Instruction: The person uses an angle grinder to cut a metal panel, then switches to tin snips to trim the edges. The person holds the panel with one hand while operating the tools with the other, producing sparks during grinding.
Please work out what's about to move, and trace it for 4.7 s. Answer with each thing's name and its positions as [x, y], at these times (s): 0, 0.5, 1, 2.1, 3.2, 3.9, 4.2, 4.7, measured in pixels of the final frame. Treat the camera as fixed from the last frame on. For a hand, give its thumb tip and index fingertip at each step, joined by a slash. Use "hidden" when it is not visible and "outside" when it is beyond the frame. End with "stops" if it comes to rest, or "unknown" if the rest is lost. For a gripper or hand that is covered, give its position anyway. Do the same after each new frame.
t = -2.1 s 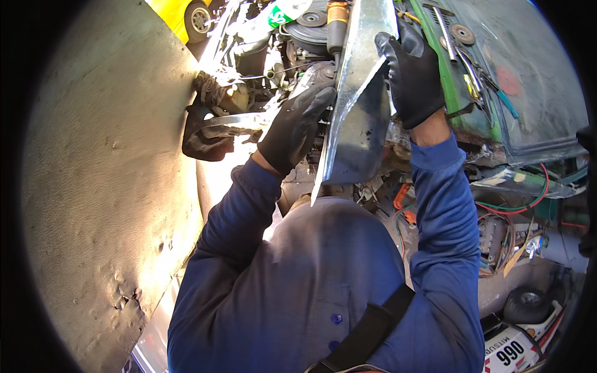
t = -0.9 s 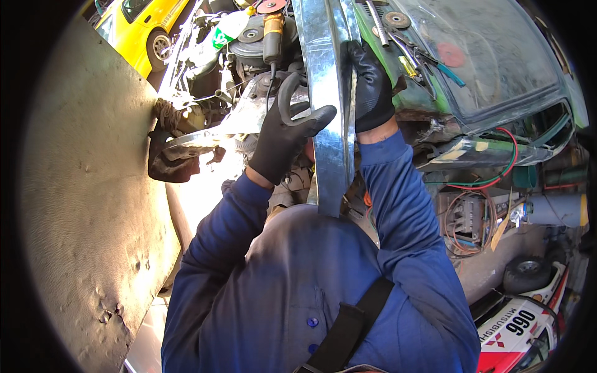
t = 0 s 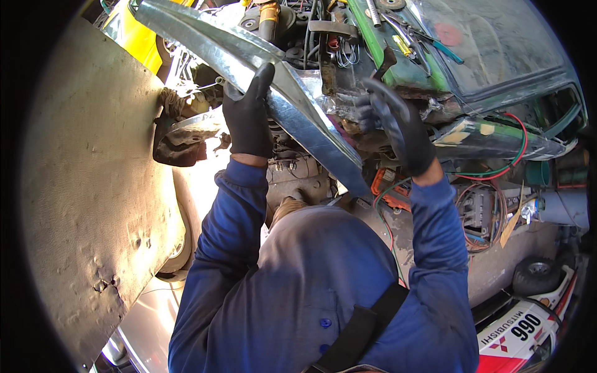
silver sheet metal panel: [257, 70] [248, 90] [247, 96] [253, 99] [251, 103] [251, 110] stops
left hand: [262, 89]/[268, 63] [242, 97]/[244, 75] [240, 90]/[242, 86] [237, 77]/[240, 91] [233, 85]/[235, 80] [230, 105]/[227, 85] [230, 104]/[231, 86] [240, 106]/[226, 88]
right hand: [374, 100]/[362, 86] [354, 152]/[351, 136] [321, 153]/[316, 148] [350, 163]/[339, 155] [438, 112]/[424, 44] [453, 78]/[458, 64] [423, 57]/[441, 40] [422, 59]/[435, 30]

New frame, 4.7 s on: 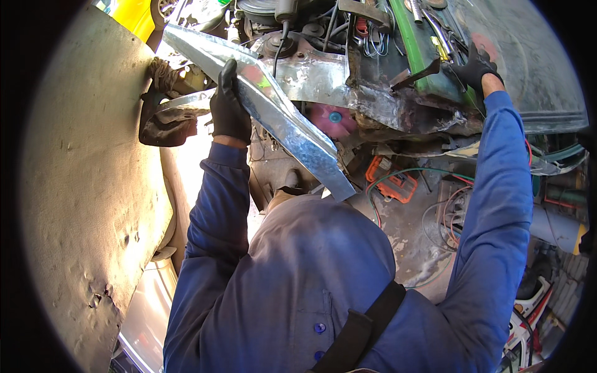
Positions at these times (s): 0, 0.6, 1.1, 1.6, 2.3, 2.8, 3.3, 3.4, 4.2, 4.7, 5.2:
silver sheet metal panel: [257, 91] [253, 94] [238, 80] [252, 77] [256, 55] [269, 51] [264, 59] [265, 60] [270, 67] [267, 47] [303, 51]
tin snips with teal handles: [464, 48] [509, 36] [426, 155] [377, 188] [372, 188] [368, 194] [369, 188] [372, 185] [373, 183] [372, 189] [357, 192]
left hand: [246, 87]/[231, 64] [236, 84]/[228, 65] [218, 71]/[209, 54] [193, 41]/[219, 24] [196, 32]/[205, 18] [225, 23]/[221, 5] [211, 20]/[231, 2] [202, 25]/[224, 6] [192, 46]/[216, 26] [201, 25]/[212, 14] [246, 4]/outside
right hand: [451, 64]/[470, 39] [499, 46]/[504, 40] [416, 200]/[426, 163] [377, 223]/[378, 197] [374, 225]/[375, 194] [373, 227]/[374, 193] [379, 215]/[386, 174] [383, 210]/[392, 171] [382, 205]/[390, 168] [384, 228]/[381, 189] [375, 231]/[363, 205]

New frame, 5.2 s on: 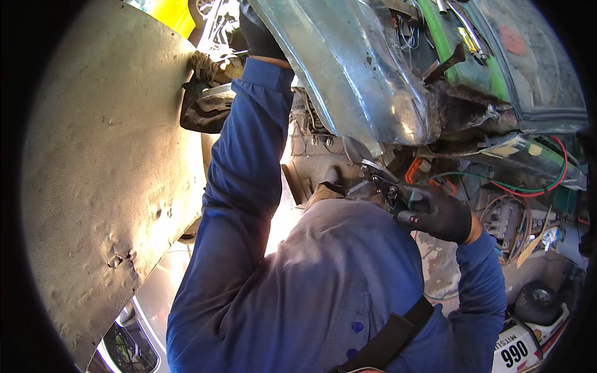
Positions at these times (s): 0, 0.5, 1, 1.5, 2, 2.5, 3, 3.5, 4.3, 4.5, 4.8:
silver sheet metal panel: [331, 42] [336, 47] [339, 49] [342, 49] [337, 48] [336, 47] [340, 50] [350, 54] [358, 60] [360, 61] [365, 62]
tin snips with teal handles: [382, 179] [375, 188] [377, 189] [376, 188] [375, 187] [374, 187] [373, 187] [372, 186] [370, 192] [372, 191] [375, 190]
left hand: [273, 1]/outside outside outside outside outside outside outside outside [333, 1]/outside stops
right hand: [400, 222]/[390, 196] [394, 224]/[384, 205] [397, 226]/[391, 195] [397, 226]/[392, 187] [391, 221]/[392, 210] [388, 221]/[385, 211] [389, 227]/[380, 195] [388, 227]/[382, 204] [383, 231]/[383, 199] [387, 230]/[385, 196] [392, 233]/[384, 207]

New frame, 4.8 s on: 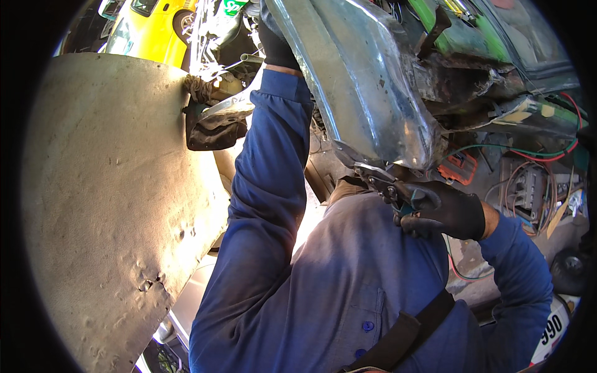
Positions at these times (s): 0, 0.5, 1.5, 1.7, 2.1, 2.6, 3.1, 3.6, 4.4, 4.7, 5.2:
silver sheet metal panel: [345, 51] [347, 52] [357, 54] [358, 52] [358, 53] [359, 55] [341, 47] [339, 46] [340, 43] [340, 43] [345, 40]
tin snips with teal handles: [382, 183] [383, 188] [383, 185] [383, 185] [383, 183] [381, 182] [379, 186] [393, 173] [392, 171] stops
left hand: outside [302, 1]/outside outside outside outside [317, 6]/outside [281, 3]/outside [294, 6]/outside [306, 3]/outside [303, 1]/outside outside
right hand: [405, 227]/[396, 199] [401, 230]/[391, 208] [403, 235]/[399, 202] [402, 234]/[399, 197] [399, 225]/[398, 191] [400, 223]/[397, 189] [412, 219]/[399, 187] [413, 215]/[406, 191] [407, 213]/[406, 179] [406, 213]/[409, 176] [408, 211]/[410, 173]

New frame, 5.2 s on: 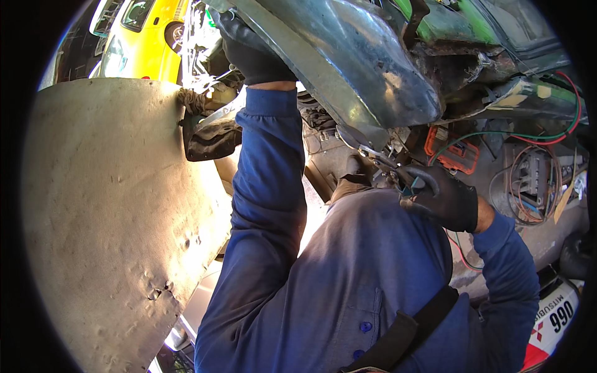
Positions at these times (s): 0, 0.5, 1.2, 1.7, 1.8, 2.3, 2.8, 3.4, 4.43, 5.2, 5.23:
silver sheet metal panel: [319, 42] [318, 38] [318, 35] [314, 34] [315, 32] [325, 31] [325, 26] [320, 25] [335, 32] [337, 37] [337, 37]
left hand: [289, 1]/outside [280, 3]/outside [288, 1]/outside [288, 4]/outside [271, 4]/outside [256, 8]/outside [296, 4]/outside [298, 6]/outside [311, 17]/[274, 2] [299, 15]/[282, 3] [302, 15]/[282, 2]
right hand: [402, 208]/[403, 168] [403, 200]/[403, 166] [401, 204]/[396, 166] [400, 205]/[395, 172] [400, 203]/[395, 173] [399, 204]/[396, 175] [401, 197]/[396, 169] [398, 198]/[393, 161] [391, 199]/[392, 171] stops

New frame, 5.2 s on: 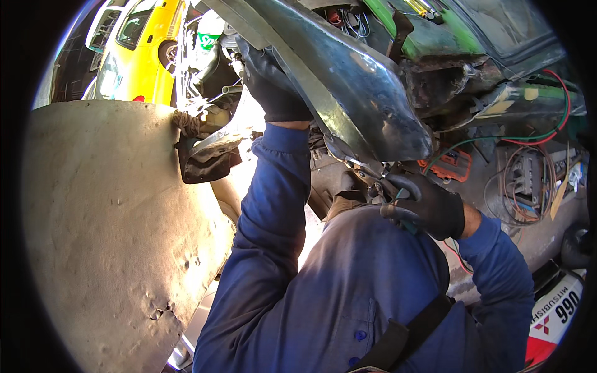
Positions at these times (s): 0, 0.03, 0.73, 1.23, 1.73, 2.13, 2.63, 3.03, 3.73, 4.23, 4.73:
silver sheet metal panel: [325, 58] [325, 58] [325, 55] [297, 70] [325, 90] [357, 96] [396, 96] [380, 87] [369, 91] stops
tin snips with teal handles: [373, 177] [373, 177] [373, 175] [381, 185] [419, 97] [441, 112] [456, 122] [437, 121] [421, 123] stops
left hand: [288, 38]/[271, 26] [290, 38]/[271, 25] [287, 38]/[273, 23] [272, 50]/[259, 38] [286, 58]/[296, 45] [324, 85]/[325, 65] [315, 157]/[302, 146] [368, 142]/[348, 142] [351, 147]/[349, 143] [340, 152]/[338, 148] [351, 157]/[349, 146]
right hand: [383, 215]/[379, 188] [383, 215]/[380, 188] [384, 207]/[381, 189] [402, 215]/[399, 181] [400, 171]/[408, 121] [402, 180]/[411, 155] [415, 174]/[439, 166] [399, 172]/[417, 146] [388, 176]/[404, 137] [386, 177]/[407, 146] [384, 174]/[408, 161]

